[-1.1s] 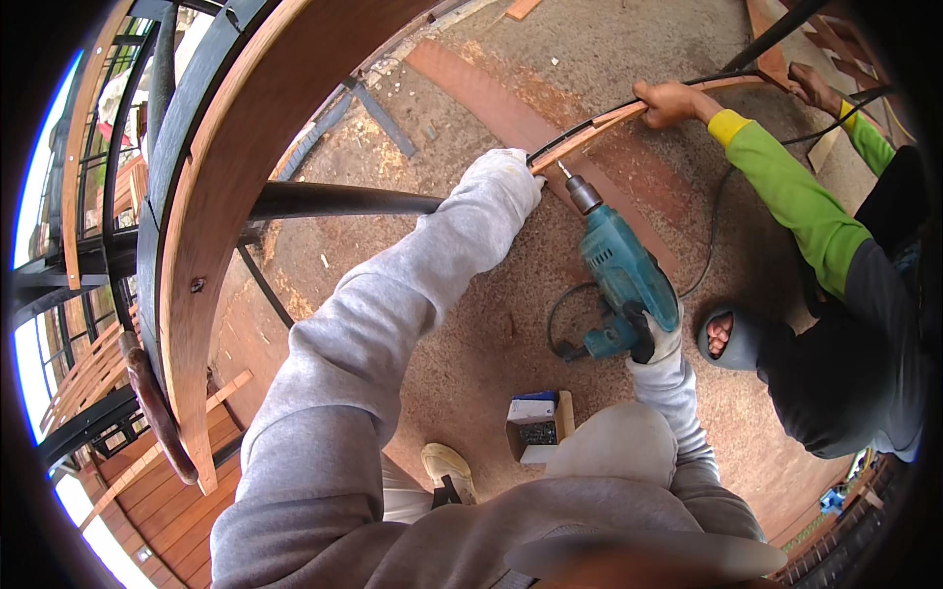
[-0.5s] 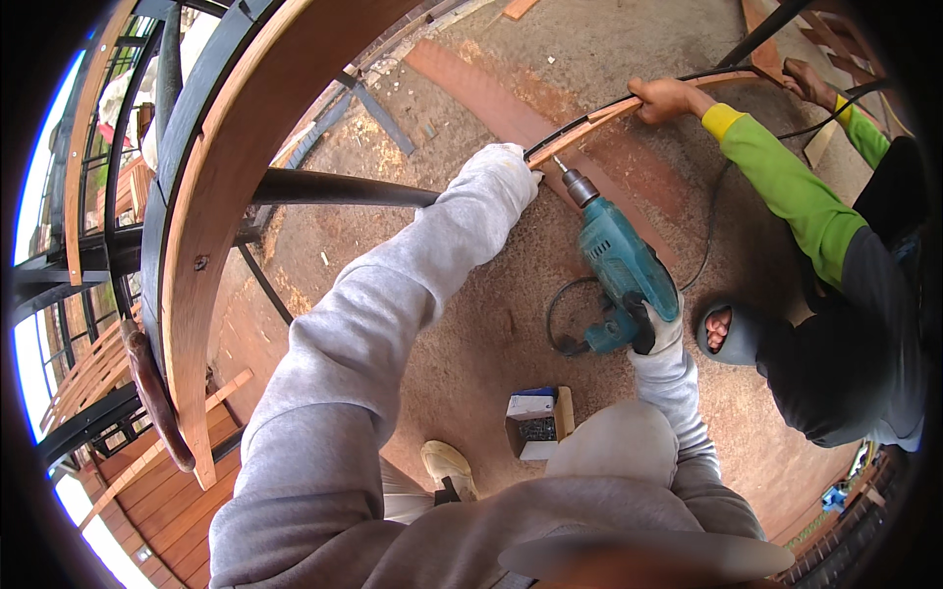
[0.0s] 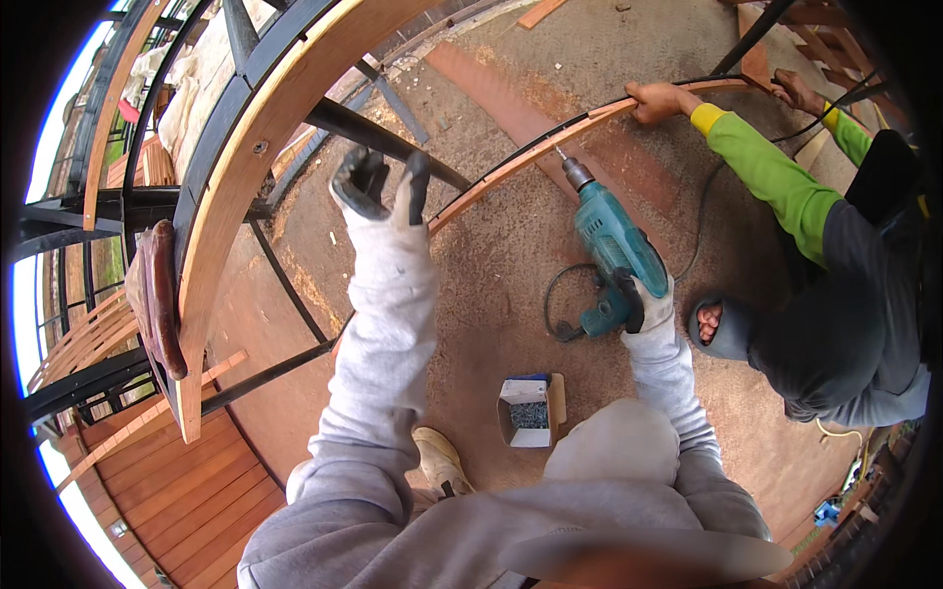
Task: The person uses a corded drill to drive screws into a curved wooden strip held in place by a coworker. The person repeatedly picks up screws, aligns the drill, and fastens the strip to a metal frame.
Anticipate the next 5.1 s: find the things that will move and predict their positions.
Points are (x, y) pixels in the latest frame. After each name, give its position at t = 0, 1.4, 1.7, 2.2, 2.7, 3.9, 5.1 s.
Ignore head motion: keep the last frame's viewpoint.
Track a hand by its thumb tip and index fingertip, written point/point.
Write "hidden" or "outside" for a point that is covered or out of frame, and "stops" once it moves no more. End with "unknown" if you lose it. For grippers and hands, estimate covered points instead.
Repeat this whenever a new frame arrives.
teal corded drill: (614, 246) (612, 253) (614, 257) (621, 307) (601, 354) stops
left hand: (428, 156)/(396, 144) (396, 97)/(408, 95) (397, 92)/(408, 90) (411, 92)/(415, 94) (500, 249)/(524, 248) (442, 257)/(419, 239) (501, 422)/(561, 374)
right hand: (629, 271)/(625, 248) (641, 267)/(607, 242) (645, 273)/(608, 246) (649, 332)/(615, 298) (622, 402)/(600, 354) (640, 366)/(612, 349) (637, 361)/(612, 338)

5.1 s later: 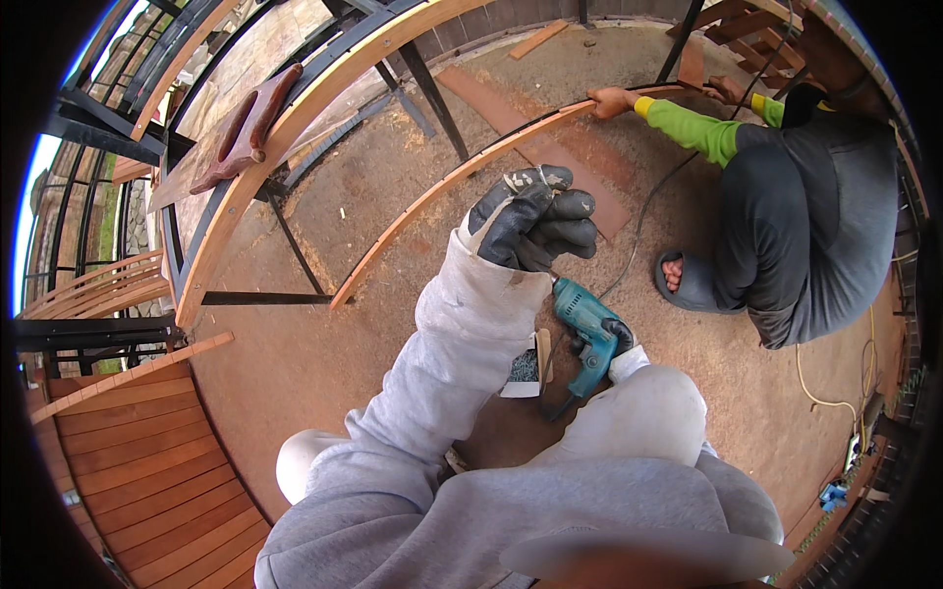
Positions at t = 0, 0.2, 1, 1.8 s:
small thin metal bit: (542, 175) (551, 177) (559, 183) (578, 211)
left hand: (514, 196)/(550, 174) (530, 197)/(559, 177) (539, 196)/(561, 189) (553, 240)/(547, 207)

